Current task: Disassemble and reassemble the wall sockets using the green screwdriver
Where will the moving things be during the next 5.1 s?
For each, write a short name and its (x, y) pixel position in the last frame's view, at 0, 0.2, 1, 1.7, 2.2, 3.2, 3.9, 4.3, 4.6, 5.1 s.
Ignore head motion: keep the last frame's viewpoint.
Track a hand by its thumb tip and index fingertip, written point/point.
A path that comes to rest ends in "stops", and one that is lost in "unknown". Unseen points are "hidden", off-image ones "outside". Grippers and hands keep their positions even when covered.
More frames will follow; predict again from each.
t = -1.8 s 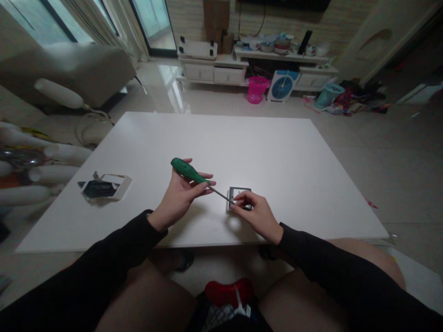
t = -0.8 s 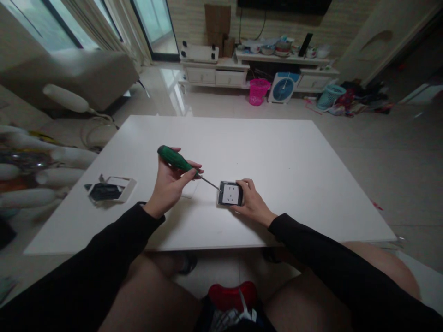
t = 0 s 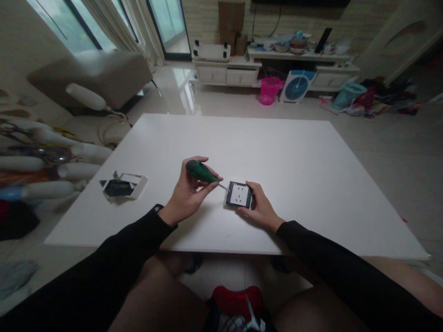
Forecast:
green screwdriver: (205, 173) (207, 177) (213, 180) (216, 183) (218, 184) (221, 183) (220, 180) stops
left hand: (219, 185)/(206, 162) (223, 188)/(211, 165) (225, 192)/(218, 169) (226, 194)/(221, 172) (227, 194)/(225, 174) (228, 193)/(227, 173) (230, 190)/(225, 169) (226, 190)/(226, 171) stops

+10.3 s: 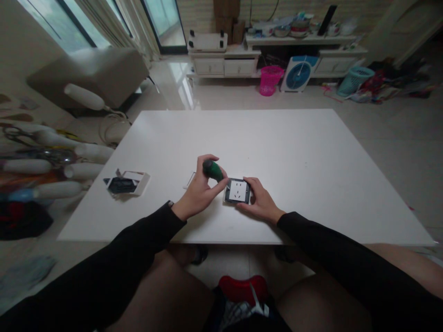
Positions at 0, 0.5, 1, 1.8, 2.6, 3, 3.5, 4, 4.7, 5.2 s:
green screwdriver: (215, 172) (222, 171) (223, 175) (220, 176) (218, 174) (220, 172) (217, 172) stops
left hand: (226, 180)/(219, 162) (224, 182)/(220, 162) (232, 185)/(222, 165) (232, 186)/(221, 164) (228, 182)/(223, 166) (226, 181)/(224, 161) (227, 181)/(223, 164) (221, 180)/(224, 157) (225, 181)/(224, 153) (224, 182)/(223, 159)

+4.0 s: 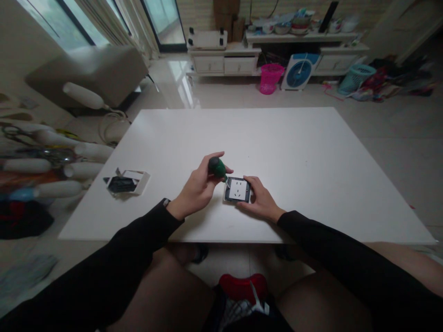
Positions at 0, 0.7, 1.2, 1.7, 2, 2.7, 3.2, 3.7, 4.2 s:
green screwdriver: (219, 169) (218, 169) (217, 169) (221, 178) (219, 176) (216, 172) (217, 173) (208, 162) (204, 166)
left hand: (221, 178)/(224, 156) (225, 179)/(224, 151) (225, 181)/(223, 158) (234, 188)/(227, 176) (230, 186)/(226, 171) (227, 178)/(221, 170) (224, 182)/(224, 162) (214, 169)/(205, 146) (212, 165)/(206, 151)

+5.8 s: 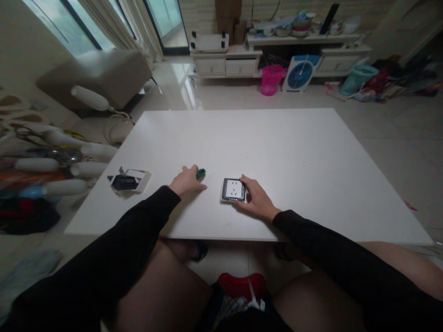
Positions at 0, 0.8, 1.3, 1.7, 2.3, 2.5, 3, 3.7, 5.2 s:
green screwdriver: (200, 175) (187, 169) (184, 173) (182, 177) stops
white socket faceplate: hidden (201, 184) (201, 184) (201, 185) (217, 179) (234, 185) (234, 189) stops
left hand: (206, 188)/(197, 172) (189, 173)/(185, 172) (194, 182)/(196, 162) (193, 194)/(201, 177) (213, 182)/(224, 182) (228, 196)/(237, 182) (231, 202)/(241, 176) (230, 203)/(238, 181) (231, 204)/(234, 184)
right hand: (235, 202)/(237, 179) (235, 202)/(237, 180) (235, 202)/(236, 180) (235, 202)/(236, 180) (237, 189)/(240, 172) (245, 180)/(244, 170) (241, 203)/(240, 184) stops

